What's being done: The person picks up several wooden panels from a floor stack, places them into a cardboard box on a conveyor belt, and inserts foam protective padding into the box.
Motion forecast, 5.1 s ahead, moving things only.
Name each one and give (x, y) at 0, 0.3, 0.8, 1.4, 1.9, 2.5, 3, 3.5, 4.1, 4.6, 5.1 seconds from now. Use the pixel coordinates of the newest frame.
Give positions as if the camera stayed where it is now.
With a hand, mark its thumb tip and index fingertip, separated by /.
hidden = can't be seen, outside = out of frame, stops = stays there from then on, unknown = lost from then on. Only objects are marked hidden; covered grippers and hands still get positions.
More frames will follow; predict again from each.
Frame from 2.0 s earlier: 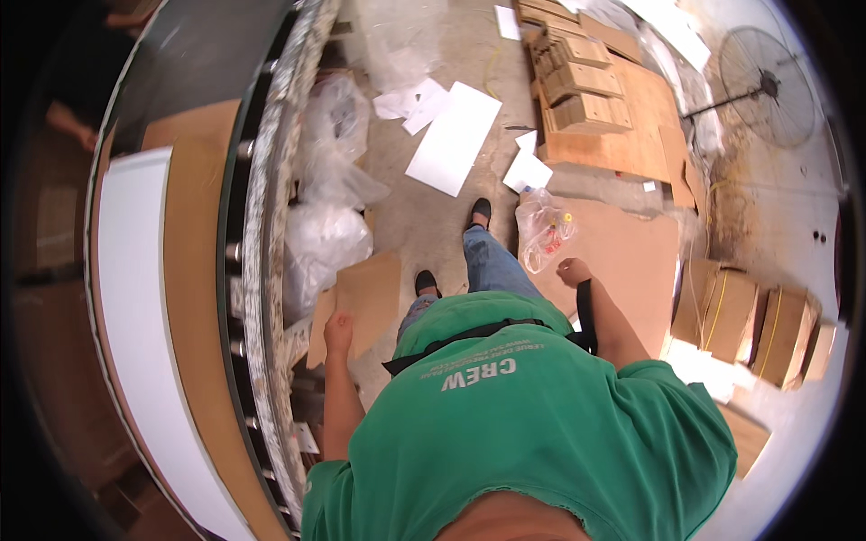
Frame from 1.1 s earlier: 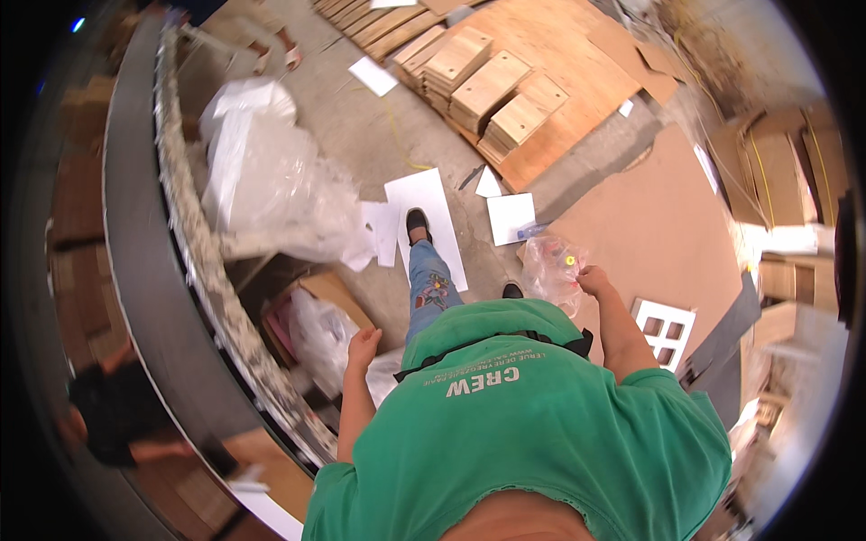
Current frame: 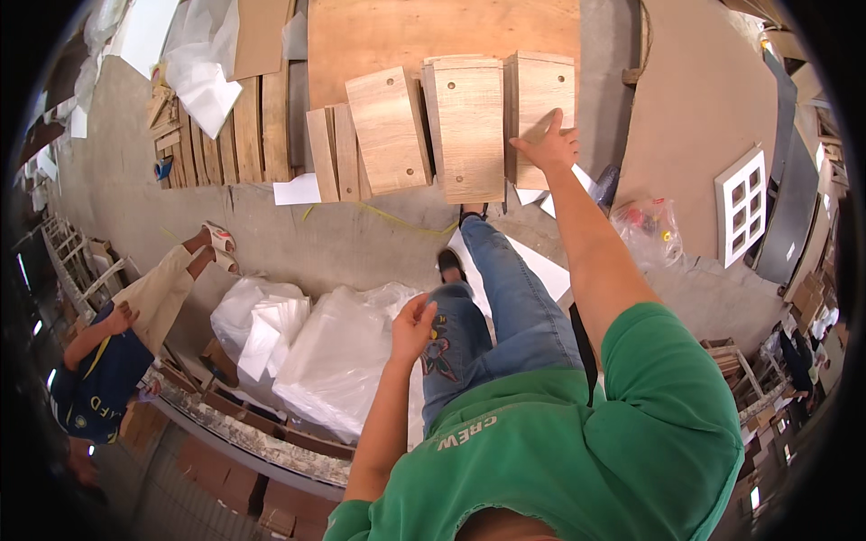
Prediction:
bunch of wide wooden panels: (545, 115) (536, 135) (476, 148) (376, 189) (308, 227) (291, 235) (292, 263) (287, 252) (297, 263) (310, 191) (315, 189)
left hand: (434, 306)/(428, 297) (422, 248)/(419, 242) (472, 160)/(446, 150) (370, 200)/(365, 183) (300, 232)/(306, 222) (287, 249)/(292, 233) (282, 282)/(286, 266) (272, 268)/(276, 250) (282, 279)/(292, 267) (301, 197)/(310, 191) (307, 194)/(315, 189)
right hand: (517, 142)/(561, 113) (508, 163)/(555, 129) (479, 171)/(513, 148) (405, 211)/(415, 187) (379, 162)/(406, 112) (303, 213)/(326, 171) (338, 176)/(370, 136) (347, 178)/(369, 160) (346, 123)/(352, 120) (350, 122)/(357, 117) (348, 134)/(356, 125)

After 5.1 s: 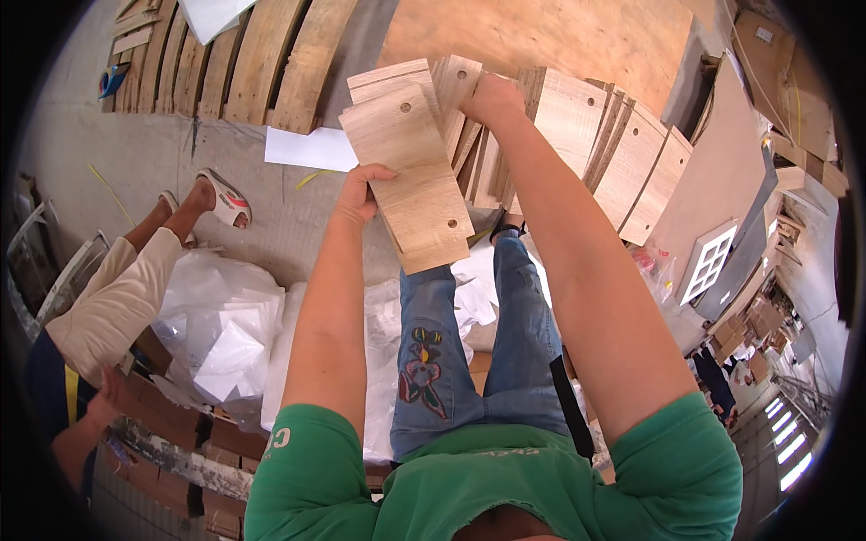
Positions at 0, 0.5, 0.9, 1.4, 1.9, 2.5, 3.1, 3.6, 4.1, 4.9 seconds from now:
bunch of wide wooden panels: (409, 168) (407, 167) (405, 169) (421, 290) (412, 255) (438, 226) (397, 294) (439, 269) (448, 273) (495, 327)
narrow wooden slat: (470, 142) (471, 148) (509, 177) (415, 313) (392, 278) (424, 243) (388, 319) (440, 297) (450, 301) (451, 344)
narrow wooden slat: hidden (478, 145) (478, 145) (478, 145) (478, 145) (485, 151) (453, 222) (478, 272) (466, 265) (493, 331)
left hand: (390, 171)/(395, 164) (390, 170)/(394, 158) (385, 175)/(390, 157) (397, 317)/(403, 272) (388, 287)/(399, 254) (417, 252)/(423, 222) (394, 346)/(388, 294) (434, 328)/(429, 280) (443, 323)/(441, 279) (431, 384)/(471, 298)
right hand: (474, 107)/(481, 100) (479, 130)/(485, 133) (541, 164)/(543, 149) (439, 265)/(442, 231) (477, 120)/(491, 125) (482, 118)/(495, 108) (450, 167)/(476, 175) (378, 122)/(386, 95) (432, 136)/(439, 106) (551, 317)/(500, 299)

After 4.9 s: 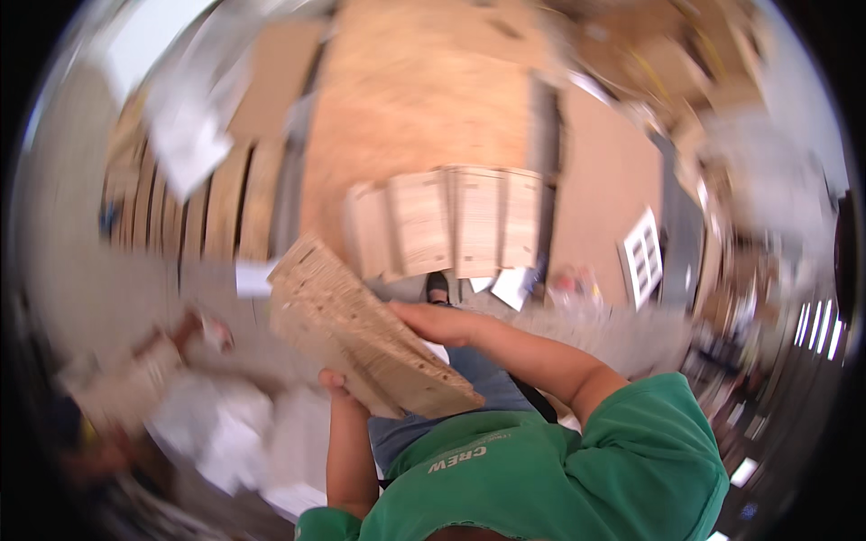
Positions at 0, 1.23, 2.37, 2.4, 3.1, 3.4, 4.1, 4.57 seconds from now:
bunch of wide wooden panels: (365, 331) (648, 409) (684, 359) (686, 358) (678, 377) (676, 377) (696, 351) (715, 346)
narrow wooden slat: (345, 352) (648, 410) (688, 354) (691, 353) (685, 373) (683, 372) (700, 346) (717, 343)
narrow wooden slat: (379, 345) (647, 417) (691, 361) (694, 360) (688, 381) (686, 380) (704, 352) (720, 346)
brown cardboard sheet: hidden (587, 408) (587, 408) (587, 408) (586, 409) (582, 405) (600, 408) (691, 396)
left hand: (335, 376)/(351, 322) (664, 387)/(646, 395) (703, 353)/(690, 350) (704, 353)/(691, 350) (694, 376)/(681, 371) (693, 375)/(679, 370) (711, 343)/(700, 341) (726, 337)/(718, 339)
right hand: (388, 308)/(368, 317) (653, 408)/(655, 417) (596, 437)/(592, 435) (594, 437)/(590, 435) (585, 424)/(580, 421) (581, 417)/(575, 415) (618, 395)/(613, 395) (693, 414)/(689, 413)

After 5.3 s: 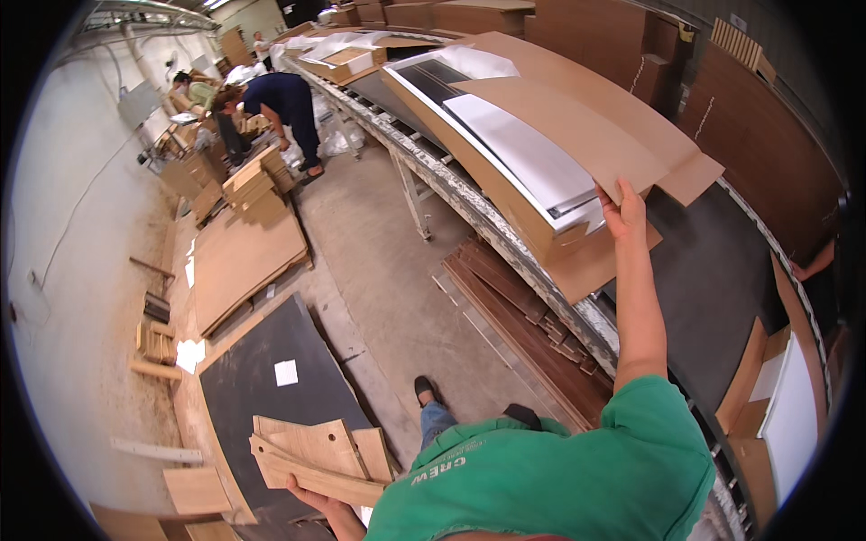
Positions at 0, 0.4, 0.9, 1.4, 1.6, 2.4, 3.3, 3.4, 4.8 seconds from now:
bunch of wide wooden panels: (322, 457) (290, 315) (327, 215) (384, 142) (425, 121) (456, 99) (455, 100) (456, 99) (469, 107)
narrow wooden slat: (315, 475) (277, 315) (309, 197) (357, 116) (382, 83) (430, 65) (435, 65) (435, 63) (454, 79)
narrow wooden slat: (318, 483) (275, 319) (306, 197) (352, 121) (379, 93) (427, 72) (432, 71) (433, 69) (453, 90)
brown cardboard sheet: (568, 133) (556, 152) (558, 148) (529, 128) stops
left hand: (288, 475)/(298, 449) (249, 305)/(268, 293) (291, 176)/(308, 174) (342, 98)/(357, 104) (380, 70)/(397, 78) (438, 56)/(444, 64) (437, 62)/(438, 65) (435, 63)/(437, 66) (447, 90)/(456, 90)
right hand: (621, 174)/(618, 168) (599, 196)/(599, 203) (613, 196)/(609, 204) (501, 115)/(508, 115) (417, 79)/(425, 84) (432, 70)/(435, 73) (442, 65)/(443, 70) (443, 66)/(444, 70) (457, 96)/(464, 94)

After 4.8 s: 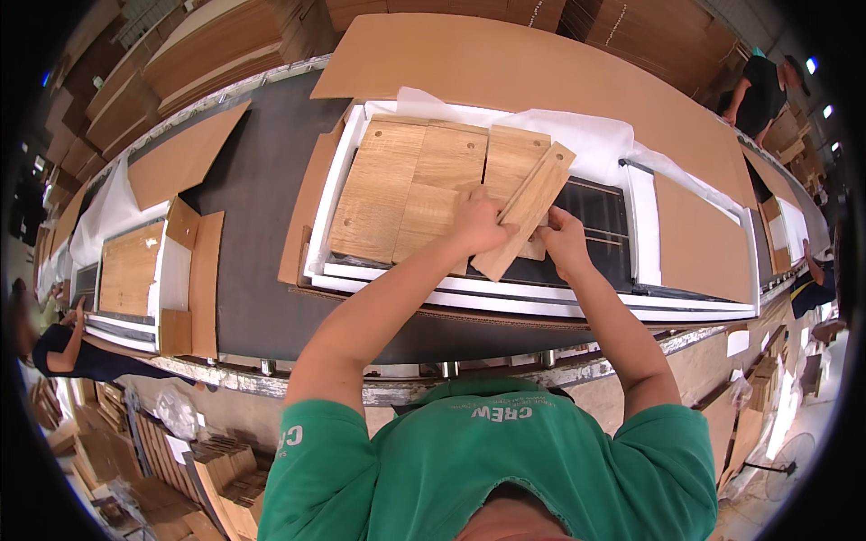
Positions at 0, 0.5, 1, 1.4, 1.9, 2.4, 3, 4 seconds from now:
bunch of wide wooden panels: (440, 192) (432, 192) (445, 181) (459, 192) (466, 182) stops
narrow wooden slat: (529, 206) (516, 207) (522, 197) (562, 218) (562, 200) (568, 195) stops
narrow wooden slat: (520, 222) (504, 221) (509, 201) (557, 232) (581, 198) (592, 203) (572, 204) (603, 212)
left hand: (518, 232)/(506, 212) (512, 231)/(500, 214) (506, 229)/(514, 199) (517, 253)/(523, 216) (520, 250)/(523, 214) (521, 259)/(525, 223) (530, 250)/(527, 204) (574, 224)/(565, 206)
right hand: (540, 230)/(535, 213) (540, 209)/(537, 204) (529, 219)/(549, 190) (549, 216)/(566, 201) (568, 181)/(585, 181) (592, 191)/(593, 182) (565, 193)/(576, 175) (504, 526)/(505, 526)

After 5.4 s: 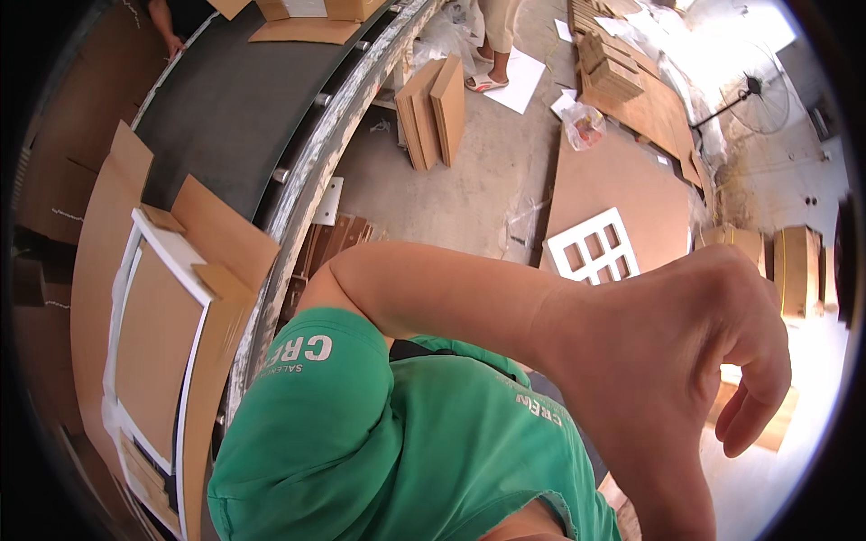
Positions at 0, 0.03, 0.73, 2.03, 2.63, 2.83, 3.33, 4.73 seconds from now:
small white foam block: hidden hidden hidden hidden hidden hidden (488, 14) outside
left hand: outside/(691, 427) (692, 505)/(708, 385) (480, 97)/(466, 86) (459, 72)/(452, 71) (427, 84)/(424, 93) (429, 80)/(432, 90) (490, 13)/(484, 11) outside
right hand: (565, 337)/(566, 337) (567, 332)/(568, 332) (569, 127)/(568, 125) outside (555, 77)/(551, 76) (551, 84)/(546, 85) (471, 21)/(470, 25) (492, 12)/(490, 20)

